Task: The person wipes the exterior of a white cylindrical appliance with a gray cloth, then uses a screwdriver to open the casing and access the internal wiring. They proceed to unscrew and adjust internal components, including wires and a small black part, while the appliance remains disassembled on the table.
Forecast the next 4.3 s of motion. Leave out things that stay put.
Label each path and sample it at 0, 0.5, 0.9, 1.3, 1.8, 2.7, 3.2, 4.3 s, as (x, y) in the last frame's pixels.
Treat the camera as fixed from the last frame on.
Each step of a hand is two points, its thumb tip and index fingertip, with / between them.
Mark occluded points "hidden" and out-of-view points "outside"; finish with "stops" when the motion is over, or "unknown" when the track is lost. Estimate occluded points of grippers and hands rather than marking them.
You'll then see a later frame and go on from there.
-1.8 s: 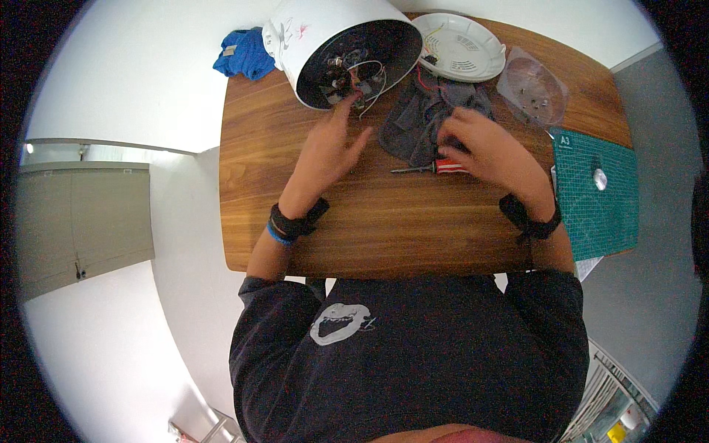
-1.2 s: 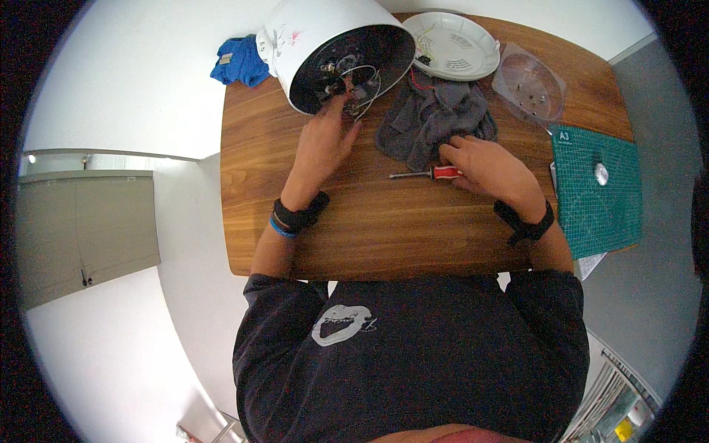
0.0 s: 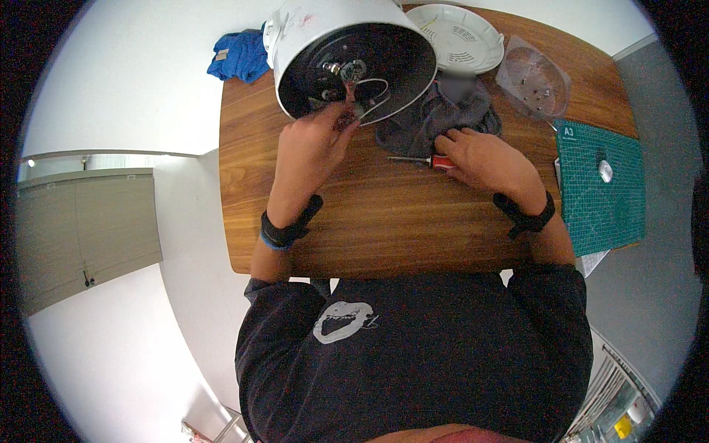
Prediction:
white cylindrical rice cooker body: (350, 60) (328, 58) (331, 58) (352, 59) (358, 63) (373, 78) (371, 76) (383, 75)
screwdriver with American flag handle: (439, 162) (439, 162) (439, 166) (447, 115) (422, 113) (435, 161) (418, 177) (347, 99)
left hand: (352, 126)/(347, 106) (316, 97)/(307, 77) (311, 97)/(309, 75) (299, 99)/(306, 79) (313, 99)/(283, 54) (340, 125)/(287, 54) (333, 120)/(290, 66) (326, 120)/(312, 51)
right hand: (452, 170)/(445, 148) (451, 169)/(446, 147) (456, 170)/(445, 149) (461, 129)/(455, 95) (439, 115)/(431, 91) (446, 149)/(433, 137) (440, 180)/(434, 153) (408, 116)/(392, 96)

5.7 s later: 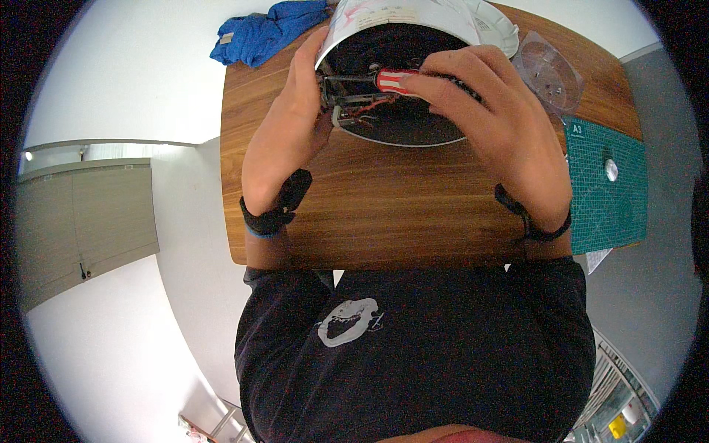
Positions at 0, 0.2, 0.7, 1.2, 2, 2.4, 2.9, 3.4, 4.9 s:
right hand: (439, 109)/(414, 74) (448, 107)/(429, 61) (455, 100)/(405, 63) (455, 100)/(414, 67) (459, 104)/(406, 73) (451, 104)/(402, 73) (443, 101)/(401, 77) (460, 112)/(416, 86) (459, 134)/(425, 108)

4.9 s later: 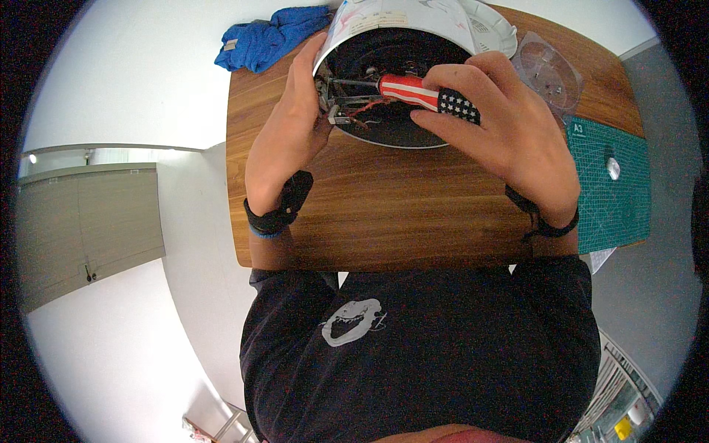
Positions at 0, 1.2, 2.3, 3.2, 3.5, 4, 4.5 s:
white cylindrical rice cooker body: (398, 65) (400, 67) (394, 45) stops
screwdriver with American flag handle: (393, 87) (399, 108) (403, 75) (398, 76) stops
left hand: (331, 112)/(325, 39) (335, 117)/(327, 38) (329, 71)/(308, 28) (326, 79)/(305, 32) stops
right hand: (457, 135)/(422, 110) (457, 144)/(424, 126) (444, 96)/(426, 65) (443, 98)/(406, 73) (442, 98)/(401, 74) (433, 103)/(418, 67) (446, 94)/(405, 72)

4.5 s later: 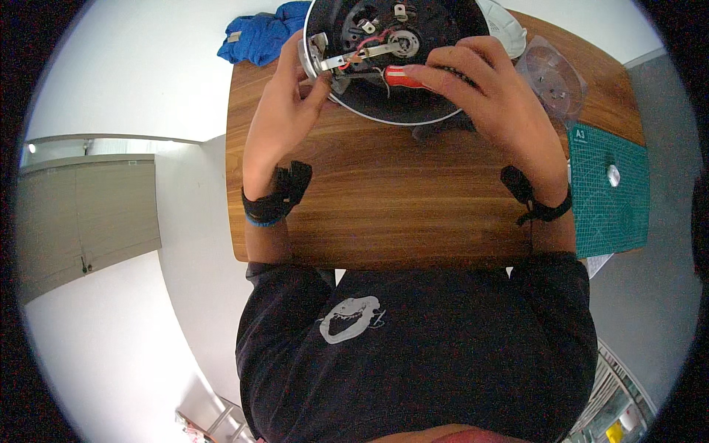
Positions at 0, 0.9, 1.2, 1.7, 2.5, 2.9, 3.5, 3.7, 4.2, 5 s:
right hand: (448, 93)/(408, 70) (458, 94)/(414, 67) (460, 87)/(413, 64) (456, 85)/(414, 57) (455, 90)/(420, 65) (434, 100)/(416, 57) (446, 96)/(439, 56) (451, 94)/(446, 54) (443, 96)/(435, 55) (438, 97)/(434, 54)

